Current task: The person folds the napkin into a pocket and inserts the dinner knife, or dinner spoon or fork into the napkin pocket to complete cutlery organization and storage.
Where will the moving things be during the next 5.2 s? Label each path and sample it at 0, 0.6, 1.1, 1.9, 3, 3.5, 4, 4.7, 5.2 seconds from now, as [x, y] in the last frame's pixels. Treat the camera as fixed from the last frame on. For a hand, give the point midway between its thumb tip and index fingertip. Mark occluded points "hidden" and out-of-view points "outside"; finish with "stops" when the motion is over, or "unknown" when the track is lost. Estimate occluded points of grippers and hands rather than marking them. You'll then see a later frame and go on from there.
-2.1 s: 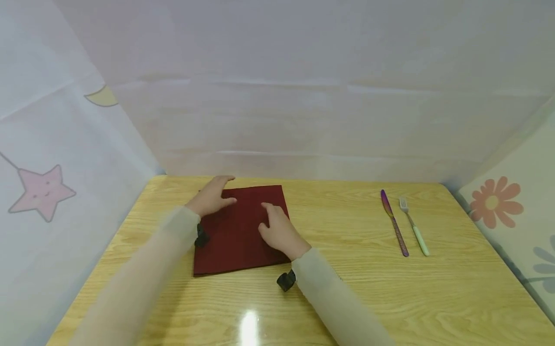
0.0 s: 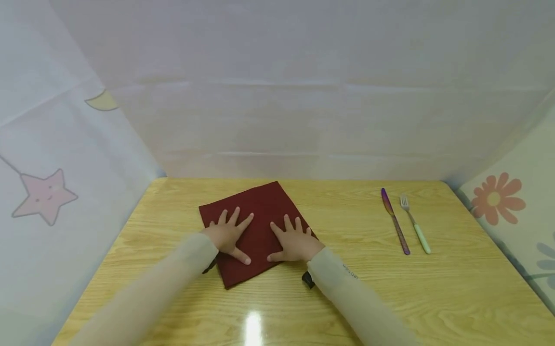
dark red cloth napkin: [256, 228] [273, 226] [274, 226] [280, 224] [282, 220] stops
left hand: [244, 238] [255, 244] [252, 229] [259, 234] [271, 234] [272, 234] [289, 238] [291, 236] [276, 215]
right hand: [262, 240] [287, 232] [276, 236] [283, 237] [295, 227] [311, 213] [313, 221] [309, 208] [316, 203]

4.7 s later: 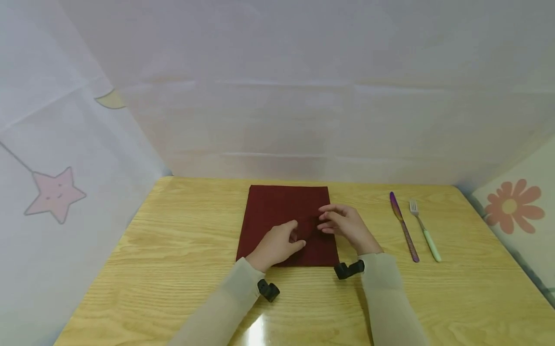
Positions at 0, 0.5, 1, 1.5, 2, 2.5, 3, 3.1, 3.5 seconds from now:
left hand: [297, 239] [282, 218] [255, 195] [243, 193] [241, 196] [265, 206] [268, 229] [262, 233] [236, 250]
right hand: [316, 211] [322, 206] [305, 195] [291, 197] [291, 200] [290, 200] [286, 212] [286, 210] [292, 205]

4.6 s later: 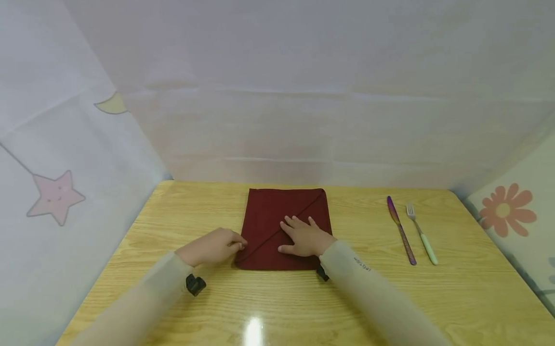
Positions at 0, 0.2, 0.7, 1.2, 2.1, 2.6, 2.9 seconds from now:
left hand: [237, 245] [235, 239] [234, 205] [237, 195] [251, 190] [248, 189] [241, 181]
right hand: [272, 237] [261, 249] [239, 267] [230, 262] [235, 265] [247, 258] [250, 249]

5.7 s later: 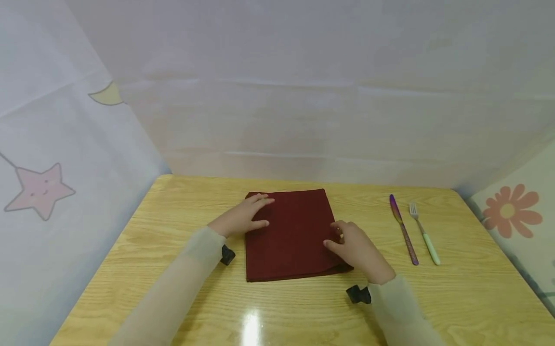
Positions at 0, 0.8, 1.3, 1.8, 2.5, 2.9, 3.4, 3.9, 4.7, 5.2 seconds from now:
dark red cloth napkin: [292, 232] [293, 232] [294, 229] [298, 227] [299, 226] [299, 224] [297, 220] stops
right hand: [321, 235] [284, 245] [294, 238] [299, 229] [293, 240] [294, 239] [303, 228] [306, 221] [329, 251] [336, 253]

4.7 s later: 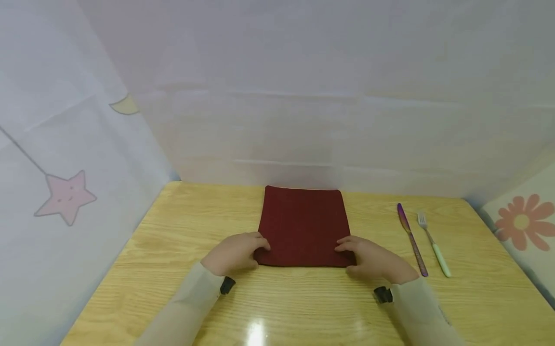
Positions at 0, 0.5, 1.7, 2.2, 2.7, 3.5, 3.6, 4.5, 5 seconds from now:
left hand: [256, 258] [253, 253] [258, 236] [259, 237] [254, 237] [253, 233] [252, 237] [251, 233] [251, 233]
right hand: [335, 259] [342, 261] [335, 262] [337, 254] [342, 245] [343, 239] stops

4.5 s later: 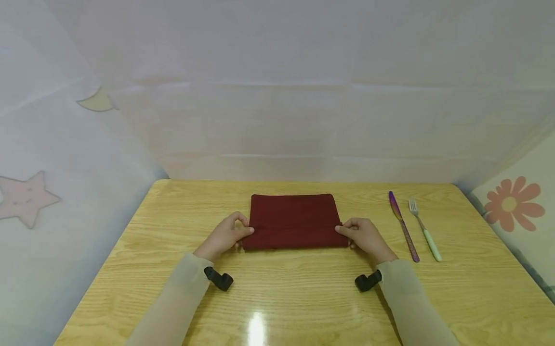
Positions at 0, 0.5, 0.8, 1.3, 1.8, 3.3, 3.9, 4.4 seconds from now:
left hand: [244, 229] [244, 228] [248, 230] [247, 232] [253, 219] [245, 213] [248, 214] [251, 213]
right hand: [331, 231] [334, 228] [333, 228] [332, 229] [327, 219] [330, 212] [325, 218] [322, 215]

